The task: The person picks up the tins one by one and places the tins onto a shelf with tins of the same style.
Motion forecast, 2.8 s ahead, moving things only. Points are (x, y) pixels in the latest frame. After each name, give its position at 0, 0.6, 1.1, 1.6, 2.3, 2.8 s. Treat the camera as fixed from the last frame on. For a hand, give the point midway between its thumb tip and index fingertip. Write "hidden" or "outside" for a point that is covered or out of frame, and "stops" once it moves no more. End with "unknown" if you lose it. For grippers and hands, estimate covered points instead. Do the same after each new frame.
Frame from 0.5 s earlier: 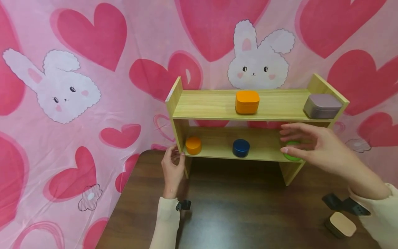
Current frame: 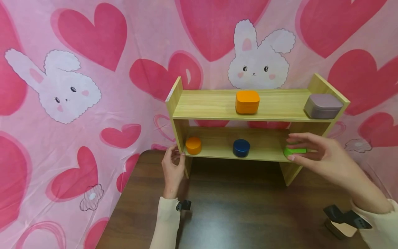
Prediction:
right hand: (290, 150) (300, 159) (309, 165) (314, 174) (323, 186) (328, 192)

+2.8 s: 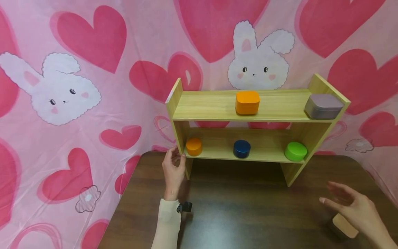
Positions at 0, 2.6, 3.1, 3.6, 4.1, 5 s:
gold rounded rectangular tin: (343, 226) (343, 225) (343, 225) (344, 224) (342, 221) (343, 217)
right hand: (329, 193) (350, 231) (349, 230) (350, 229) (347, 225) (346, 219)

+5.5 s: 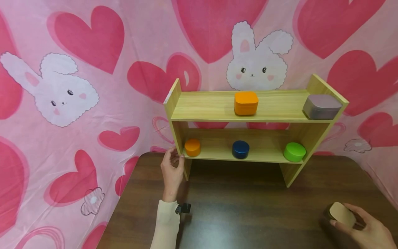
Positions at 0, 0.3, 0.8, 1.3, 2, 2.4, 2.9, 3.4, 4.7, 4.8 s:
gold rounded rectangular tin: (341, 215) (339, 215) (334, 212) (325, 207) (317, 196) (311, 191) (305, 186) (299, 181) (284, 167) (282, 167)
right hand: (341, 215) (338, 213) (334, 210) (327, 206) (317, 197) (311, 192) (303, 188) (297, 182) (283, 168) (282, 168)

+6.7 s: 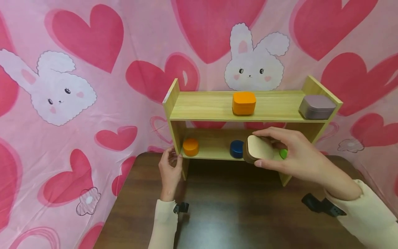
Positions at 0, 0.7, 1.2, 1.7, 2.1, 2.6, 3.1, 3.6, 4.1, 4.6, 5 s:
gold rounded rectangular tin: (258, 149) (247, 146) (237, 143) (226, 136) (220, 132) (212, 120) (203, 111) (197, 104) (191, 103) (188, 105) (185, 104)
right hand: (254, 150) (243, 149) (231, 146) (221, 139) (216, 134) (208, 122) (199, 111) (194, 103) (188, 101) (187, 104) (184, 103)

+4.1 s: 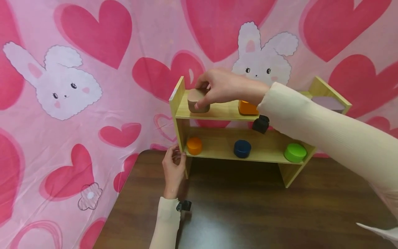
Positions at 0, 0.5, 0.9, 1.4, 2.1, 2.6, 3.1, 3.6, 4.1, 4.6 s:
right hand: (196, 99) (193, 103) (191, 101) (191, 103) (194, 102) (194, 91) (204, 83) (213, 105) (231, 137) (250, 146)

